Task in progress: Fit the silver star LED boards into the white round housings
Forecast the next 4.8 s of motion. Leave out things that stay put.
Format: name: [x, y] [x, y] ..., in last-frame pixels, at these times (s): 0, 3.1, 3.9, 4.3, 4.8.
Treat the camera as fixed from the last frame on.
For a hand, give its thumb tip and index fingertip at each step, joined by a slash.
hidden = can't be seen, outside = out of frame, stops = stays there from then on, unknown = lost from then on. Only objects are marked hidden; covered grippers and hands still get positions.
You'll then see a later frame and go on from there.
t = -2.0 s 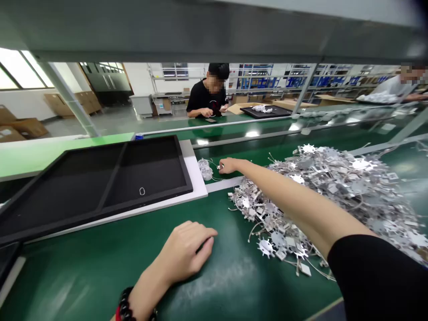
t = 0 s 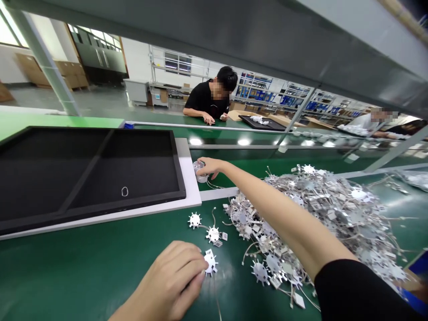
white round housing: hidden [247, 150] [247, 150] [247, 150] [233, 146]
silver star LED board: hidden hidden [166, 242] [180, 242] [179, 237]
pair of white round housings: [200, 170] [220, 141] stops
right hand: [194, 172]/[195, 167] [227, 190]/[230, 188] [181, 216]/[188, 217] [231, 170]/[234, 166] [232, 150]/[234, 147]

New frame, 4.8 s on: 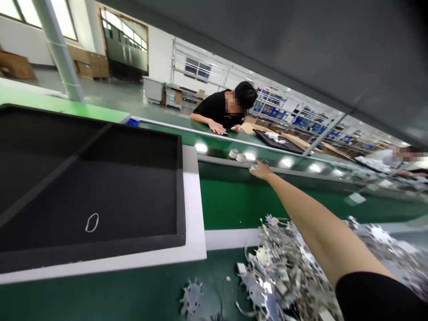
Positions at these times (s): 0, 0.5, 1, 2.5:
white round housing: [254, 168] [249, 185] hidden hidden
right hand: [250, 171]/[252, 166] [240, 179]/[243, 175] unknown

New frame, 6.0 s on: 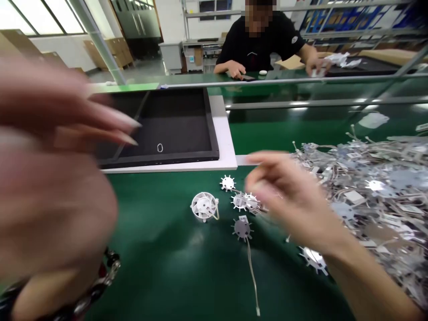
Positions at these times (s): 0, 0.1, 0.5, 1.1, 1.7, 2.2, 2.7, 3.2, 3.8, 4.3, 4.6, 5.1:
silver star LED board: [228, 183] [228, 183] [228, 183] [228, 183] [241, 171] [215, 195] [206, 186] [210, 182] [216, 189] [213, 200] stops
right hand: [227, 199]/[221, 184] [216, 210]/[216, 204] [227, 204]/[230, 216] [237, 181]/[239, 176] [246, 163]/[246, 168] [211, 198]/[213, 177] [205, 205]/[205, 204] [219, 192]/[214, 204] [220, 193]/[223, 183] [208, 215]/[214, 213] [219, 203]/[215, 191] [216, 201]/[222, 214]

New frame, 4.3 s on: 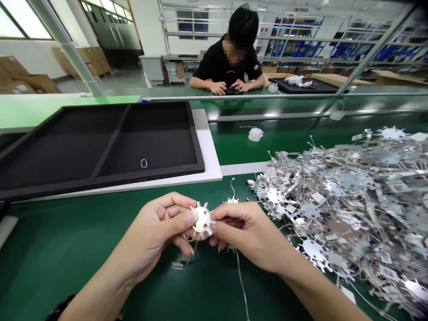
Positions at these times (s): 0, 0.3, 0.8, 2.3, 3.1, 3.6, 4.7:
silver star LED board: [201, 219] [201, 220] [199, 219] [201, 213] [195, 215] [196, 211] [188, 225]
left hand: [206, 213]/[196, 210] [207, 212]/[193, 208] [202, 213]/[189, 209] [205, 217]/[201, 196] [202, 216]/[199, 202] [203, 210]/[201, 197] [187, 249]/[196, 209]
right hand: [197, 235]/[203, 231] [207, 221]/[203, 209] [205, 220]/[211, 231] [210, 211]/[204, 213] [204, 221]/[192, 215] [212, 215]/[205, 231] [197, 221]/[209, 236]

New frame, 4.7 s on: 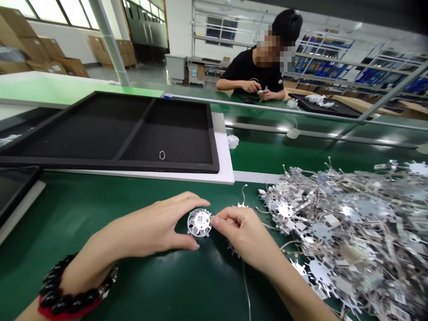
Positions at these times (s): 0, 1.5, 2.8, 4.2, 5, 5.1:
white round housing: [199, 223] [199, 223] [200, 223] [207, 248] [207, 233] [206, 231]
silver star LED board: [201, 220] [199, 220] [200, 220] [208, 244] [206, 233] [204, 230]
left hand: [197, 243]/[207, 207] [203, 233]/[203, 217] [203, 235]/[207, 213] [201, 266]/[219, 238] [210, 245]/[216, 235] [209, 241]/[214, 230]
right hand: [209, 218]/[220, 234] [210, 219]/[207, 226] [214, 221]/[205, 224] unknown

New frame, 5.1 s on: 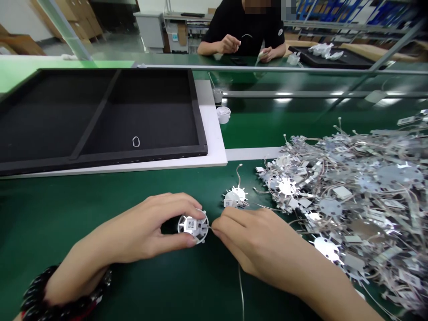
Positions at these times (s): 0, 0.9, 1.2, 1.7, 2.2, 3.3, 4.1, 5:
white round housing: [193, 226] [190, 221] [191, 221] [192, 227] [190, 229] hidden [132, 185] [132, 185]
white round housing: [223, 115] [223, 115] [223, 115] [223, 115] [223, 115] [200, 222] [196, 253] [196, 253]
silver star LED board: [192, 226] [189, 219] [190, 219] [191, 225] [189, 228] hidden [130, 182] [130, 182]
silver star LED board: [236, 197] [236, 197] [236, 197] [236, 197] [236, 197] hidden [229, 206] [188, 200]
left hand: [197, 239]/[204, 223] [196, 238]/[205, 211] [194, 234]/[205, 216] [194, 235]/[200, 217] [193, 226]/[201, 207] [151, 183]/[169, 178] [192, 223]/[205, 220] [195, 203]/[194, 193]
right hand: [224, 227]/[222, 239] [222, 216]/[216, 226] [222, 220]/[219, 230] [218, 218]/[218, 224] [205, 199]/[204, 176] [211, 226]/[182, 223] [236, 203]/[229, 199] [195, 217]/[189, 191]

